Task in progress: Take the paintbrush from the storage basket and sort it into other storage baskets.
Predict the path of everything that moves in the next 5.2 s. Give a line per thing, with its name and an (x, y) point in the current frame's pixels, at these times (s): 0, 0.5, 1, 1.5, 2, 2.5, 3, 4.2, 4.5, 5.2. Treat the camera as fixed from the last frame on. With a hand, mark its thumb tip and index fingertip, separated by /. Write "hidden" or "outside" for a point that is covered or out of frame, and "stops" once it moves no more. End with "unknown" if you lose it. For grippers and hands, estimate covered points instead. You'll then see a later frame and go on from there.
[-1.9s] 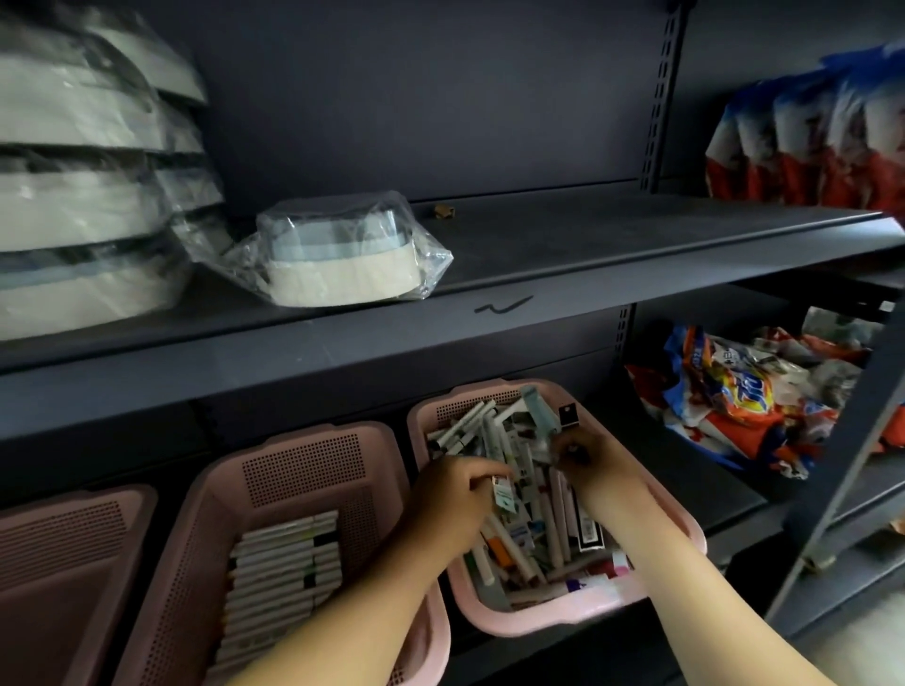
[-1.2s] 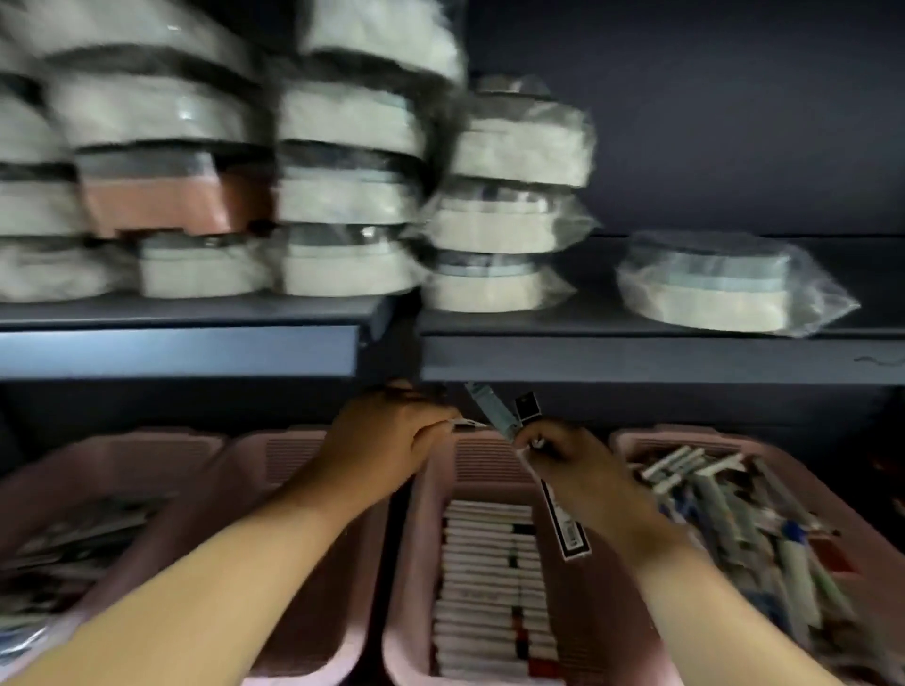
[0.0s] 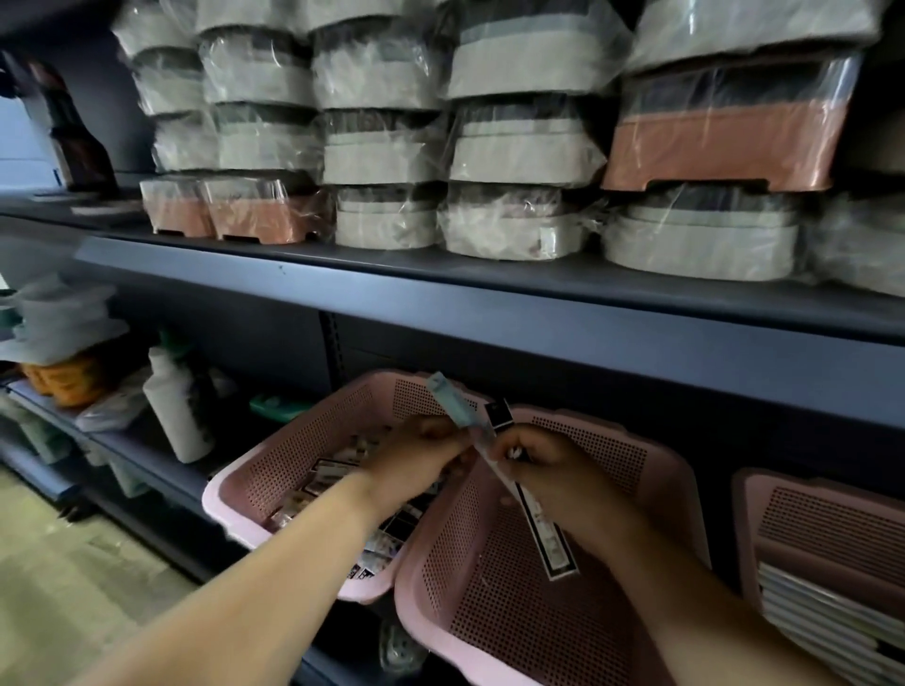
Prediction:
black slim packet with white border: (532, 492) (551, 497) (488, 478) (372, 508) hidden hidden hidden hidden hidden hidden
teal-topped slim packet: (474, 431) (401, 481) (399, 482) (397, 482) hidden hidden hidden hidden hidden hidden
left hand: (476, 431)/(481, 443) (372, 461)/(389, 448) (491, 460)/(502, 465) (361, 453)/(363, 448) (507, 486)/(498, 486) outside outside outside outside outside
right hand: (496, 462)/(488, 461) (528, 468)/(512, 475) (488, 450)/(469, 427) (496, 457)/(486, 428) (599, 464)/(592, 441) outside outside outside outside outside

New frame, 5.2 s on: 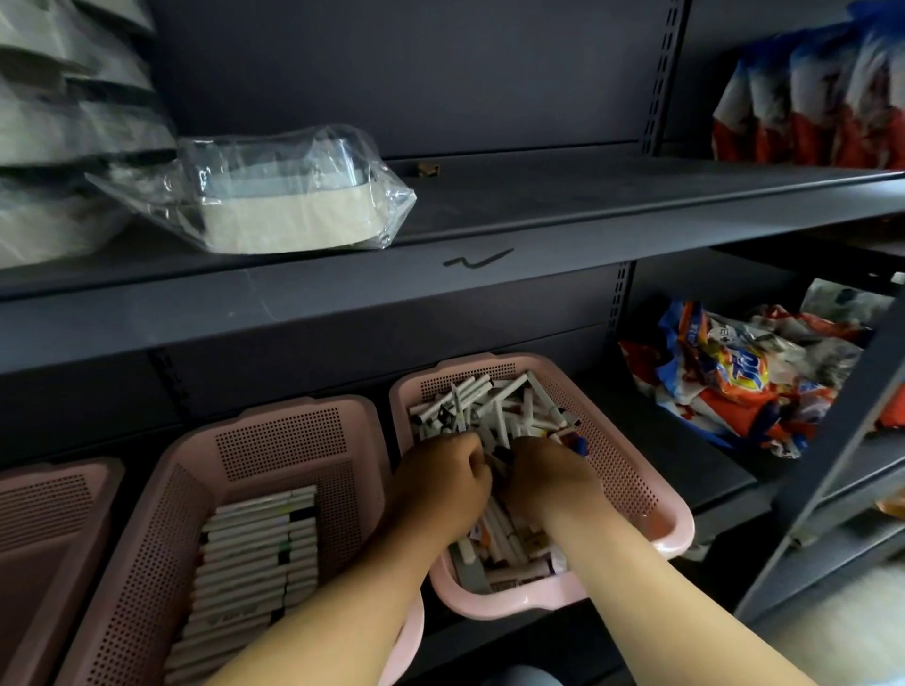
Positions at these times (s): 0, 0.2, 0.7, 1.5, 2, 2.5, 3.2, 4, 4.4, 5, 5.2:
white and lavender slim packet: hidden hidden (467, 422) (177, 459) (25, 542) (33, 507) outside outside outside outside hidden
black and white printed slim packet: hidden hidden (510, 385) (277, 406) (205, 515) (175, 441) outside outside outside outside hidden
plain white marker: hidden hidden hidden (272, 433) (259, 505) (247, 572) stops
left hand: (477, 457)/(474, 467) (478, 457)/(476, 465) (473, 434)/(488, 414) (173, 450)/(194, 428) (25, 527)/(39, 513) (24, 497)/(6, 550) outside outside outside outside outside
right hand: (486, 468)/(503, 472) (491, 463)/(504, 469) (518, 420)/(509, 412) (306, 448)/(300, 456) (228, 534)/(241, 542) (196, 460)/(190, 470) outside outside outside outside outside

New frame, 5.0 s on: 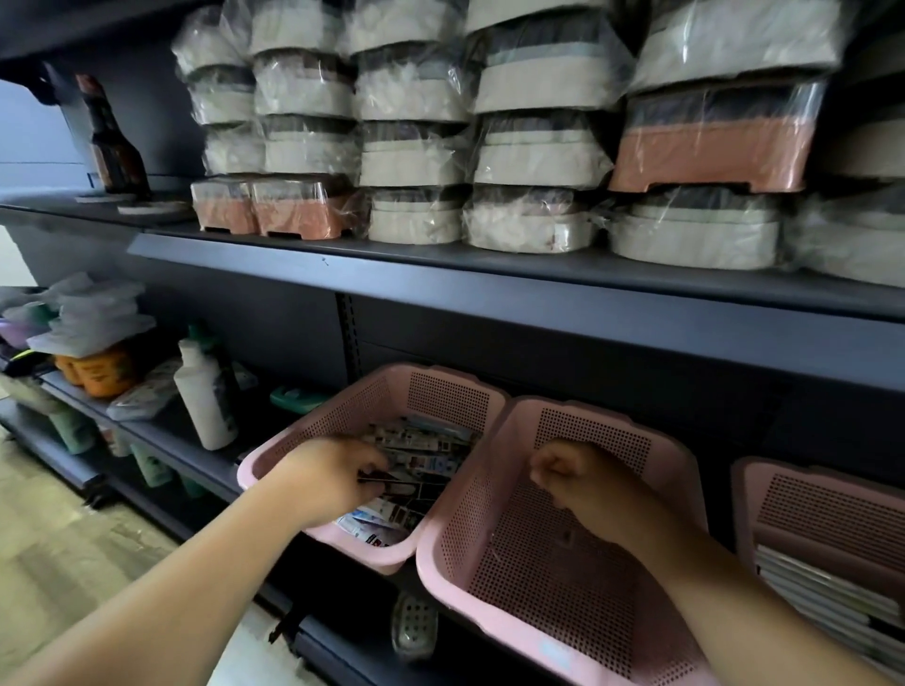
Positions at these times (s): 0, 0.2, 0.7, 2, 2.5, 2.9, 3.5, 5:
left hand: (383, 485)/(385, 470) (443, 467)/(443, 465) (839, 532)/(839, 498) outside outside outside outside outside
right hand: (528, 468)/(524, 473) (558, 469)/(554, 476) (904, 545)/(889, 541) outside outside outside outside outside

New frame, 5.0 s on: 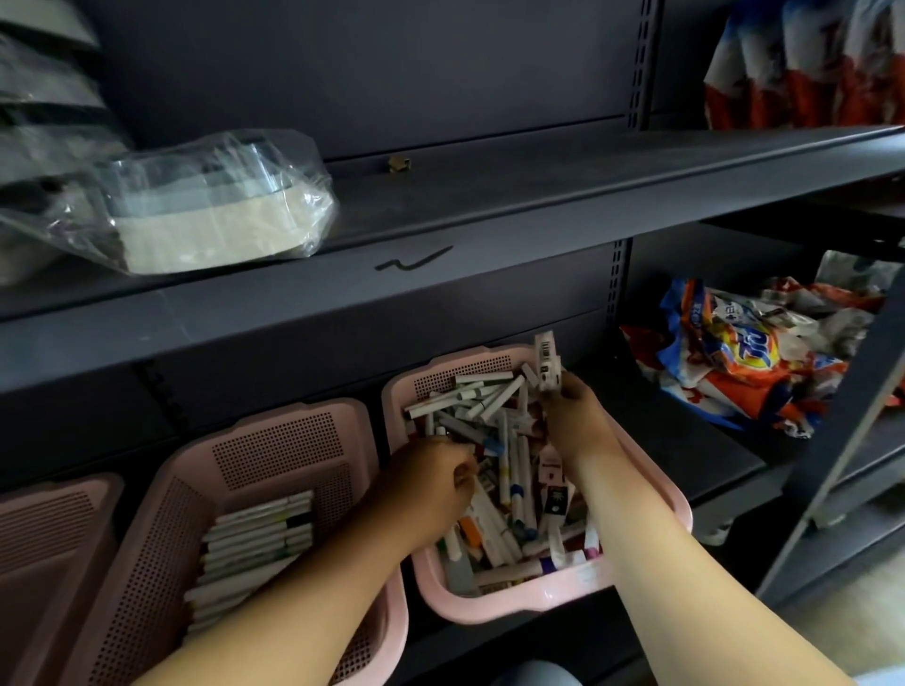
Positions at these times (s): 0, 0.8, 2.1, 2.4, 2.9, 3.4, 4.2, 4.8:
yellow slim packet: hidden hidden hidden hidden hidden hidden (166, 548) outside
white slim packet with black end: (556, 498) (562, 504) (559, 502) (557, 515) (538, 512) (424, 516) (323, 529) (26, 682)
pink slim packet: (550, 410) (545, 413) (546, 405) (541, 413) (516, 409) (380, 417) (264, 450) outside
white marker with yellow cap: hidden hidden hidden hidden (444, 448) (226, 476) (222, 556) hidden
left hand: (470, 469)/(479, 465) (490, 473)/(483, 467) (486, 497)/(498, 487) (504, 493)/(493, 495) (438, 422)/(429, 414) (251, 427)/(264, 398) (250, 459)/(263, 443) outside
right hand: (533, 383)/(523, 371) (530, 389)/(514, 380) (537, 379)/(526, 373) (525, 389)/(518, 383) (497, 386)/(489, 381) (376, 403)/(367, 416) (263, 407)/(254, 417) outside

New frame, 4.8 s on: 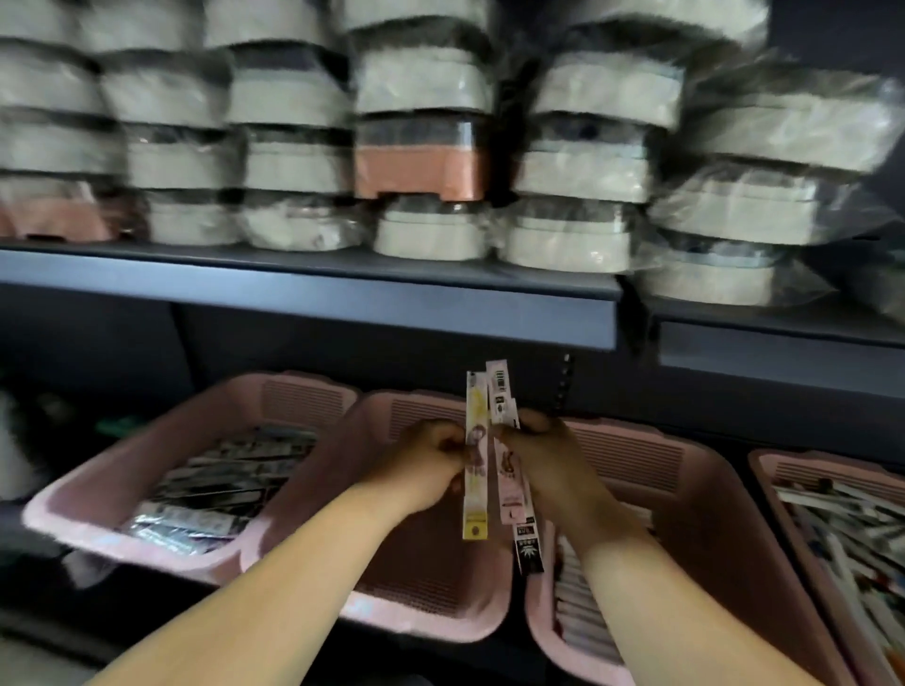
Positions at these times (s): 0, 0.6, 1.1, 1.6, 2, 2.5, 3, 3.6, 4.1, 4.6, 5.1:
yellow slim packet: (475, 455) (223, 478) (213, 486) (200, 497) (187, 508) (187, 508) (187, 508) hidden hidden hidden hidden
white slim packet with black end: (526, 542) (413, 541) (372, 534) (335, 471) (220, 429) hidden hidden hidden hidden hidden hidden
pink slim packet: (506, 443) (369, 447) (346, 433) (340, 422) (337, 432) (310, 444) (230, 425) (219, 454) hidden hidden hidden
left hand: (474, 450)/(478, 464) (224, 465)/(226, 475) (358, 448)/(357, 438) (331, 456)/(332, 451) (220, 431)/(229, 432) (280, 422)/(286, 426) (233, 422)/(236, 416) (359, 412)/(370, 408) (802, 522)/(814, 517) outside outside
right hand: (490, 433)/(480, 417) (370, 428)/(359, 422) (351, 422)/(342, 410) (350, 407)/(337, 404) (345, 417)/(333, 415) (315, 431)/(304, 432) (331, 424)/(328, 447) (420, 405)/(413, 416) (829, 515)/(814, 517) outside outside

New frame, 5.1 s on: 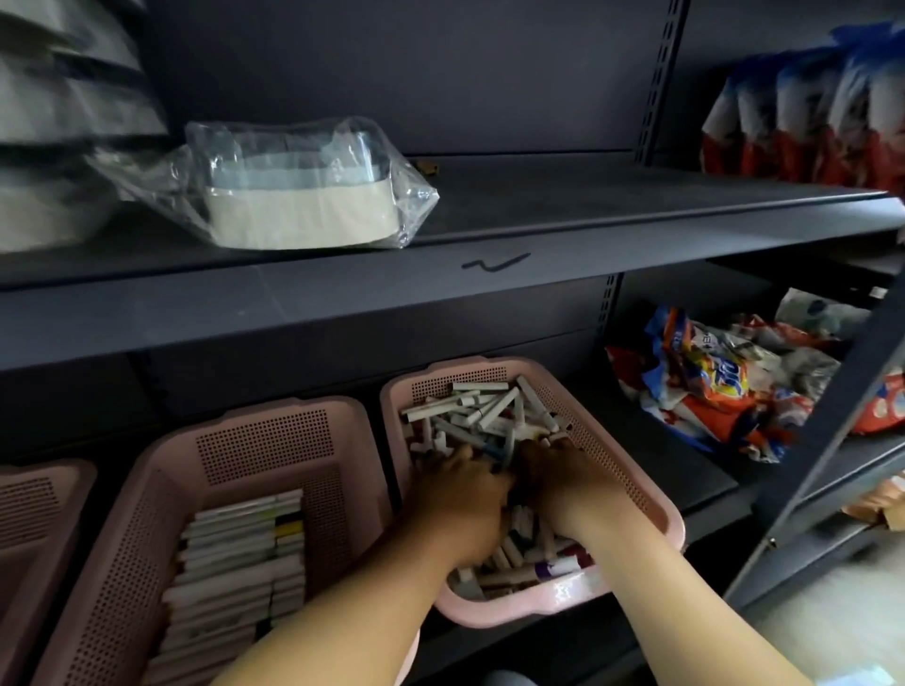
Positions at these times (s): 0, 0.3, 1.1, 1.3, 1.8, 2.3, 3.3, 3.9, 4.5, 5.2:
white marker with ochre tip: hidden hidden (468, 435) (430, 412) (282, 452) (269, 486) hidden hidden hidden hidden
white marker with dark blue band: hidden hidden (551, 492) (557, 483) (370, 489) (354, 525) (264, 501) (264, 482) (262, 485) hidden
white marker with light blue tip: hidden hidden (567, 514) (575, 507) (396, 510) (373, 516) (323, 529) (345, 508) (315, 500) (258, 475)
left hand: (507, 499)/(516, 470) (512, 500)/(504, 491) (475, 407)/(484, 406) (432, 377)/(446, 366) (286, 453)/(306, 436) (291, 466)/(304, 441) (229, 471)/(230, 461) (240, 484)/(246, 489) (252, 460)/(272, 459) (251, 479)/(261, 482)
right hand: (523, 483)/(525, 462) (532, 485)/(527, 486) (548, 444)/(527, 443) (545, 426)/(523, 430) (355, 448)/(330, 454) (331, 470)/(301, 474) (247, 484)/(264, 489) (313, 452)/(302, 471) (332, 447)/(312, 456) (335, 453)/(314, 458)

